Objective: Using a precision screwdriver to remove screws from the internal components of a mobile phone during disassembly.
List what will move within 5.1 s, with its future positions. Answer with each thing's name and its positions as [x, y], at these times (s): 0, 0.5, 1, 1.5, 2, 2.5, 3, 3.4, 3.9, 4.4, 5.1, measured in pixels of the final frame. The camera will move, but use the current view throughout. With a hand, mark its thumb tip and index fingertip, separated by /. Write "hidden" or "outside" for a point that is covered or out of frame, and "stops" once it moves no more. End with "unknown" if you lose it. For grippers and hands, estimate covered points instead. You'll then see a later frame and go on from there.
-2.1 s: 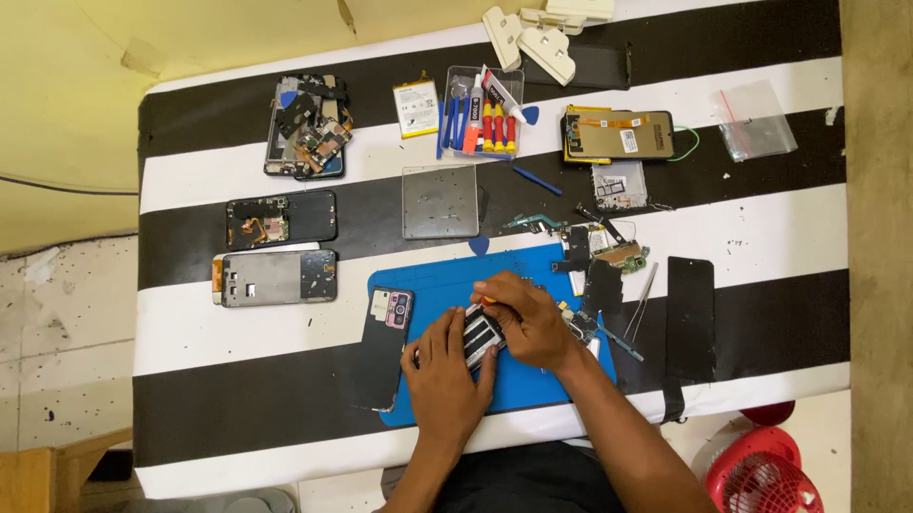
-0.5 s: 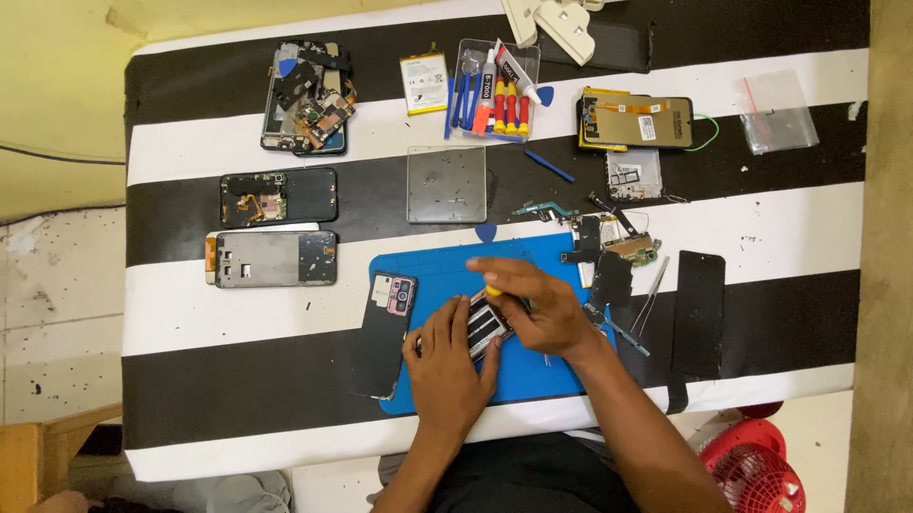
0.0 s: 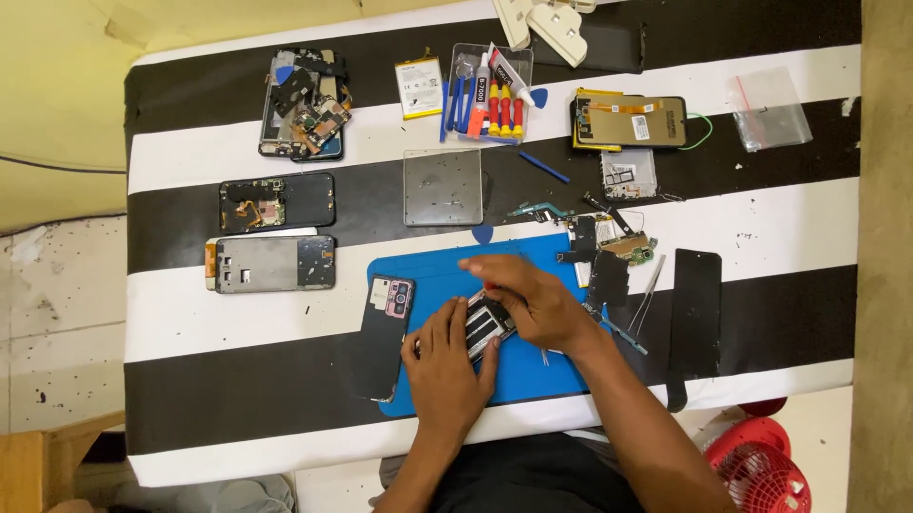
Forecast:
red and yellow precision screwdriver: [491, 285] [498, 290] [500, 283] [490, 287] [488, 290] [482, 287] [531, 259] [529, 265] [532, 260] [521, 270] [524, 270]
left hand: [494, 337]/[463, 302] [493, 338]/[463, 302] [494, 338]/[463, 301] [493, 336]/[464, 301] [494, 338]/[464, 302] [493, 337]/[464, 301] [494, 337]/[473, 298] [494, 336]/[483, 301] stops
right hand: [492, 293]/[478, 271] [497, 294]/[488, 280] [495, 289]/[494, 273] [486, 296]/[484, 277] [495, 292]/[480, 275] [489, 295]/[484, 271] [523, 271]/[538, 229] [517, 276]/[536, 234] [518, 273]/[540, 230] [512, 284]/[521, 250] [509, 282]/[527, 254]

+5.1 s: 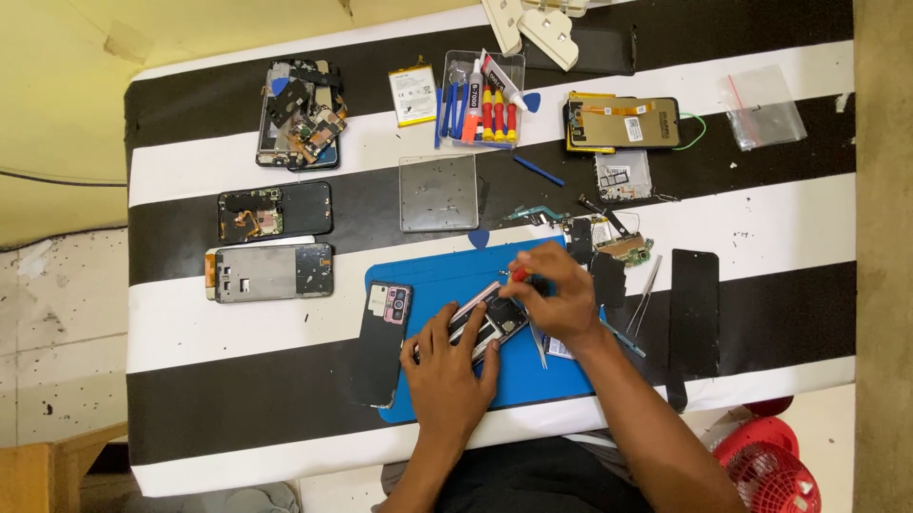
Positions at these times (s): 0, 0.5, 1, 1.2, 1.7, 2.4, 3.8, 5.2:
red and yellow precision screwdriver: [519, 274] [517, 276] [511, 277] [514, 279] [517, 276] [509, 281] [505, 281] [524, 300]
left hand: [491, 342]/[479, 307] [492, 341]/[480, 307] [491, 340]/[481, 306] [492, 341]/[480, 307] [480, 349]/[449, 304] [425, 350]/[432, 329] [441, 348]/[453, 333] [448, 347]/[458, 331]
right hand: [505, 286]/[522, 258] [519, 282]/[513, 262] [507, 284]/[511, 266] [511, 281]/[513, 264] [510, 286]/[512, 270] [505, 288]/[502, 274] [510, 290]/[508, 260] [516, 308]/[531, 279]

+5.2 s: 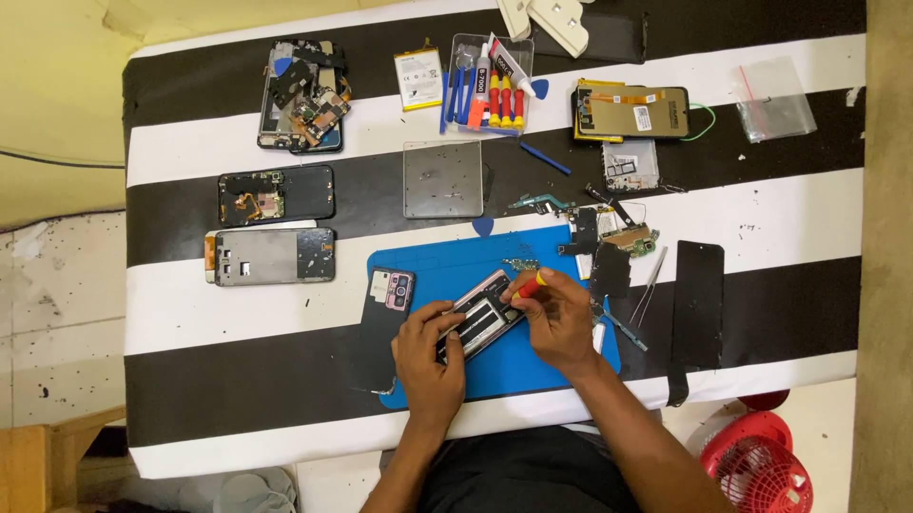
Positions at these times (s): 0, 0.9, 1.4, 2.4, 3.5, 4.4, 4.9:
red and yellow precision screwdriver: [528, 288] [509, 298] [531, 282] [519, 289] [506, 302] [509, 301] [521, 298]
left hand: [450, 335]/[461, 318] [450, 335]/[460, 318] [450, 333]/[460, 318] [451, 335]/[461, 318] [451, 333]/[462, 318] [451, 333]/[462, 317] [478, 326]/[455, 300]
right hand: [520, 296]/[536, 267] [498, 312]/[513, 291] [518, 289]/[513, 281] [522, 292]/[525, 281] [491, 321]/[509, 290] [510, 314]/[511, 299] [515, 303]/[524, 296]

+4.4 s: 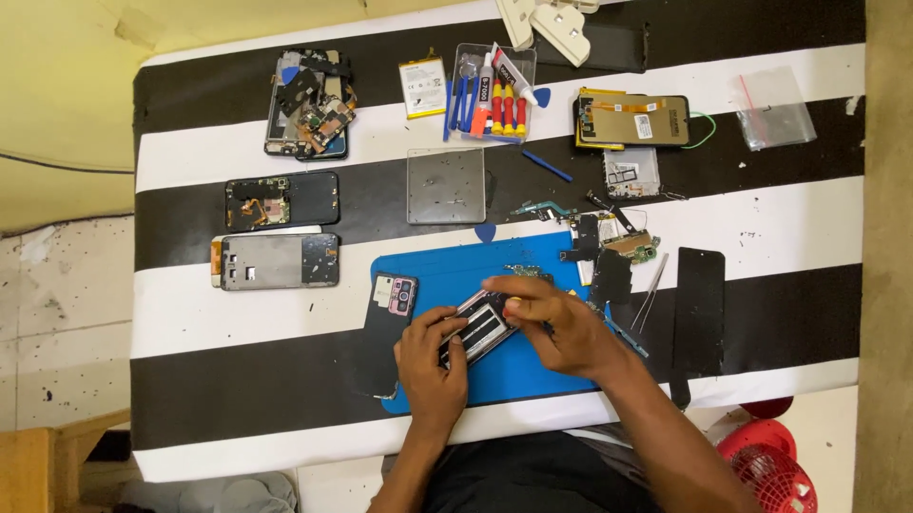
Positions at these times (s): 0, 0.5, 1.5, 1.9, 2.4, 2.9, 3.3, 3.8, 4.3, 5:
red and yellow precision screwdriver: [511, 306] [523, 303] [505, 307] [567, 287] [567, 291] [559, 294] [544, 298] [544, 291] [540, 293] [534, 290]
left hand: [454, 338]/[465, 322] [480, 331]/[457, 305] [481, 331]/[464, 310] [481, 331]/[478, 307] stops
right hand: [512, 319]/[513, 305] [517, 308]/[526, 302] [519, 312]/[512, 308] [553, 294]/[588, 271] [552, 294]/[590, 271] [549, 298]/[579, 275] [539, 300]/[543, 288] [528, 300]/[546, 282] [527, 301]/[543, 280] [523, 311]/[532, 279]

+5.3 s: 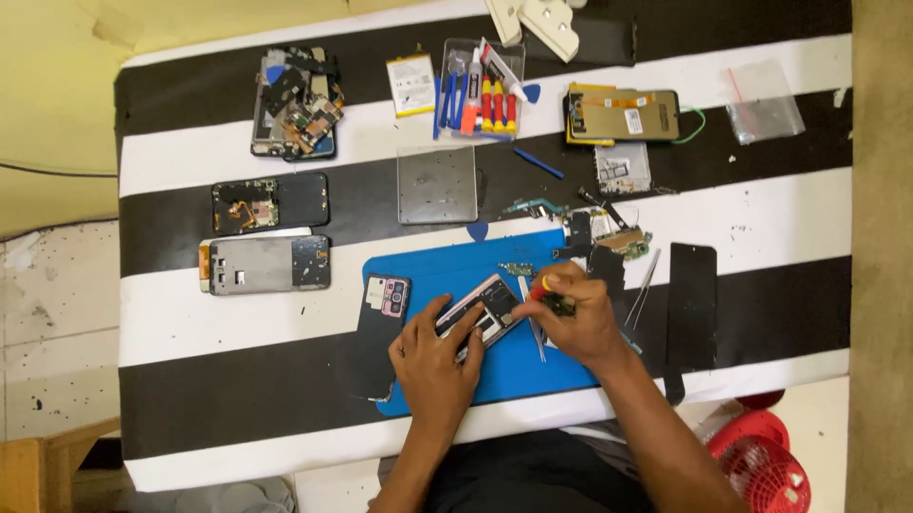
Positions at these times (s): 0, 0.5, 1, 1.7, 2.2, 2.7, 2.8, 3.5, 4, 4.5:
red and yellow precision screwdriver: [541, 288] [534, 287] [533, 282] [541, 289] [562, 301] [565, 298] [564, 299] [546, 300] [534, 298] [542, 298]
right hand: [517, 312]/[526, 296] [532, 301]/[542, 282] [527, 291]/[537, 274] [532, 288]/[550, 271] [545, 304]/[585, 285] [545, 302]/[586, 283] [545, 302]/[586, 283] [539, 305]/[552, 298] [514, 312]/[525, 299] [534, 305]/[546, 294]

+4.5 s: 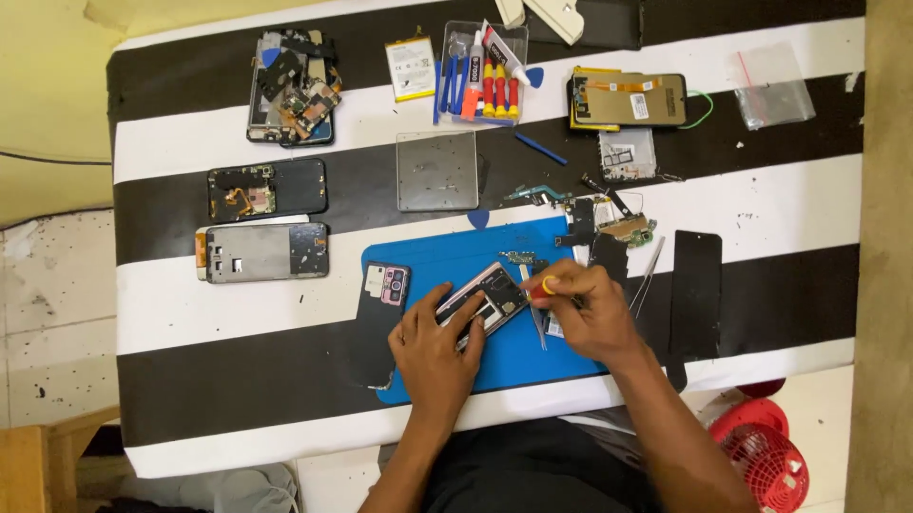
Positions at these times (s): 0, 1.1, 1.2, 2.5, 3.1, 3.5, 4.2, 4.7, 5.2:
red and yellow precision screwdriver: [542, 289] [536, 283] [546, 286] [520, 298] [531, 295] [531, 291] [524, 304] [527, 300] [525, 308]
right hand: [535, 296]/[546, 285] [526, 295]/[538, 281] [536, 290]/[549, 275] [507, 316]/[522, 295] [520, 309]/[538, 291] [522, 312]/[543, 285] [513, 315]/[520, 300] [517, 299]/[530, 284] [515, 312]/[524, 300]

